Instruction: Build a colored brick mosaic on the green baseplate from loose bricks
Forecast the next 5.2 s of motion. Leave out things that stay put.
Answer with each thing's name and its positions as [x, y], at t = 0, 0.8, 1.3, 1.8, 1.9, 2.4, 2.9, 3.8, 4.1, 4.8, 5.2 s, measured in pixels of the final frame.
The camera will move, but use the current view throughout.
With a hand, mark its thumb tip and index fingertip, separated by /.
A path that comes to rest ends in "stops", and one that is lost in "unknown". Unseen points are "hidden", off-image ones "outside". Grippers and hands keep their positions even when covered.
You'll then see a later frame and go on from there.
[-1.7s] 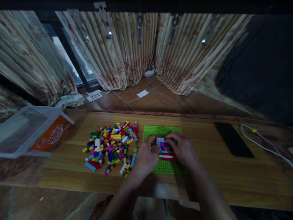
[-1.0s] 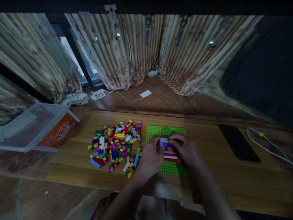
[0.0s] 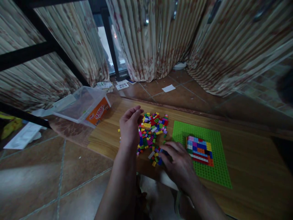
small teal-green brick: hidden hidden hidden hidden hidden hidden [187, 133] [187, 130] [183, 129] [187, 134] [186, 134]
left hand: [143, 111]/[141, 108] [143, 111]/[141, 110] [145, 112]/[143, 110] [146, 112]/[144, 110] [145, 112]/[144, 110] [146, 113]/[146, 111] [188, 137]/[190, 138] [190, 133]/[188, 134] [186, 130]/[183, 133] [188, 135]/[187, 140] [186, 136]/[188, 137]
right hand: [161, 153]/[159, 149] [165, 151]/[161, 143] [158, 149]/[156, 143] [157, 150]/[154, 143] [156, 149]/[153, 144] [156, 149]/[155, 149] [187, 137]/[188, 136] [219, 136]/[214, 138] [213, 141]/[209, 141] [202, 141]/[198, 140] [202, 141]/[199, 141]

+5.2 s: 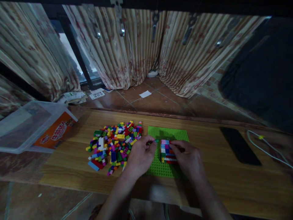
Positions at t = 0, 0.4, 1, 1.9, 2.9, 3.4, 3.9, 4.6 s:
left hand: [156, 143]/[159, 144] [156, 144]/[159, 146] [156, 144]/[158, 145] [156, 145]/[159, 146] [136, 133]/[137, 135] [151, 151]/[154, 153] [135, 155]/[137, 159] [96, 127]/[99, 131]
right hand: [172, 144]/[170, 145] [176, 140]/[176, 138] [170, 141]/[169, 141] [179, 136]/[174, 138] [143, 163]/[139, 164] [152, 149]/[152, 147] [143, 152]/[143, 150] [132, 159]/[129, 158]

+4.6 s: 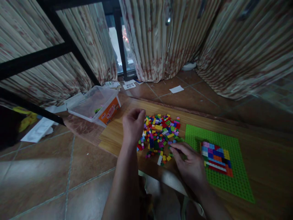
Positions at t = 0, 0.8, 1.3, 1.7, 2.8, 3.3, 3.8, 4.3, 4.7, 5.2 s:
small red brick: hidden hidden hidden hidden hidden [172, 133] [175, 134] [177, 135] [179, 136] [223, 144]
small pink brick: hidden hidden hidden hidden hidden [171, 135] [165, 129] [170, 133] [177, 134] [184, 131]
left hand: [146, 112]/[147, 116] [130, 108]/[130, 109] [133, 108]/[132, 108] [135, 108]/[135, 109] [168, 129]/[167, 132] [174, 134]/[173, 135] [167, 133]/[168, 133] [171, 135]/[172, 134] [180, 137]/[180, 137] [185, 134]/[184, 134]
right hand: [173, 149]/[169, 147] [155, 152]/[153, 150] [149, 150]/[147, 143] [164, 142]/[164, 140] [168, 138]/[166, 134] [174, 137]/[173, 134] [167, 140]/[162, 141] [172, 135]/[169, 137] [180, 136]/[176, 140] [223, 143]/[222, 142]

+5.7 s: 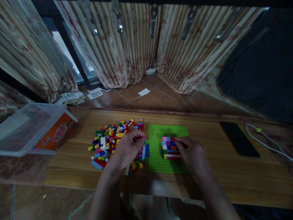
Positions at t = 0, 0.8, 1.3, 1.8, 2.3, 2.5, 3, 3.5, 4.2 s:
small pink brick: [144, 137] [144, 138] [144, 138] [143, 137] [145, 138] [149, 139] [155, 141] hidden hidden
left hand: [145, 140]/[147, 139] [145, 140]/[147, 140] [144, 140]/[147, 139] [144, 140]/[146, 139] [147, 139]/[148, 138] [152, 141]/[152, 140] [157, 142]/[157, 142] [129, 143]/[133, 144] [127, 142]/[129, 138]
right hand: [177, 141]/[173, 140] [176, 140]/[174, 138] [178, 136]/[177, 135] [173, 137]/[172, 138] [179, 134]/[175, 135] [161, 145]/[159, 142] [161, 144]/[160, 144] [177, 139]/[175, 137] [176, 139]/[172, 137]

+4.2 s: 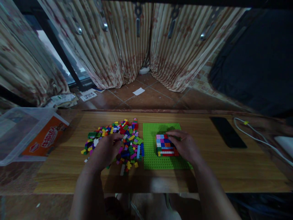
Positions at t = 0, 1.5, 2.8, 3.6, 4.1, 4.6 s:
left hand: [121, 142]/[123, 139] [121, 140]/[126, 138] [121, 138]/[125, 138] [125, 136]/[127, 133] stops
right hand: [169, 136]/[165, 134] [173, 132]/[170, 130] [148, 152]/[143, 151] [172, 134]/[169, 134] stops

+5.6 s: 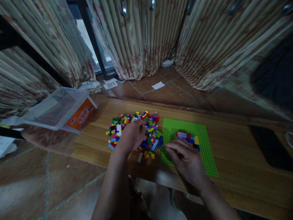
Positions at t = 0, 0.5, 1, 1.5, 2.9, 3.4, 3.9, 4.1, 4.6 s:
right hand: [169, 148]/[164, 148] [162, 152]/[157, 150] [161, 151]/[157, 149] [160, 151]/[156, 148] [157, 150]/[155, 151] [158, 149]/[154, 151] [156, 149]/[155, 151] [156, 148]/[155, 152] [158, 149]/[155, 150]

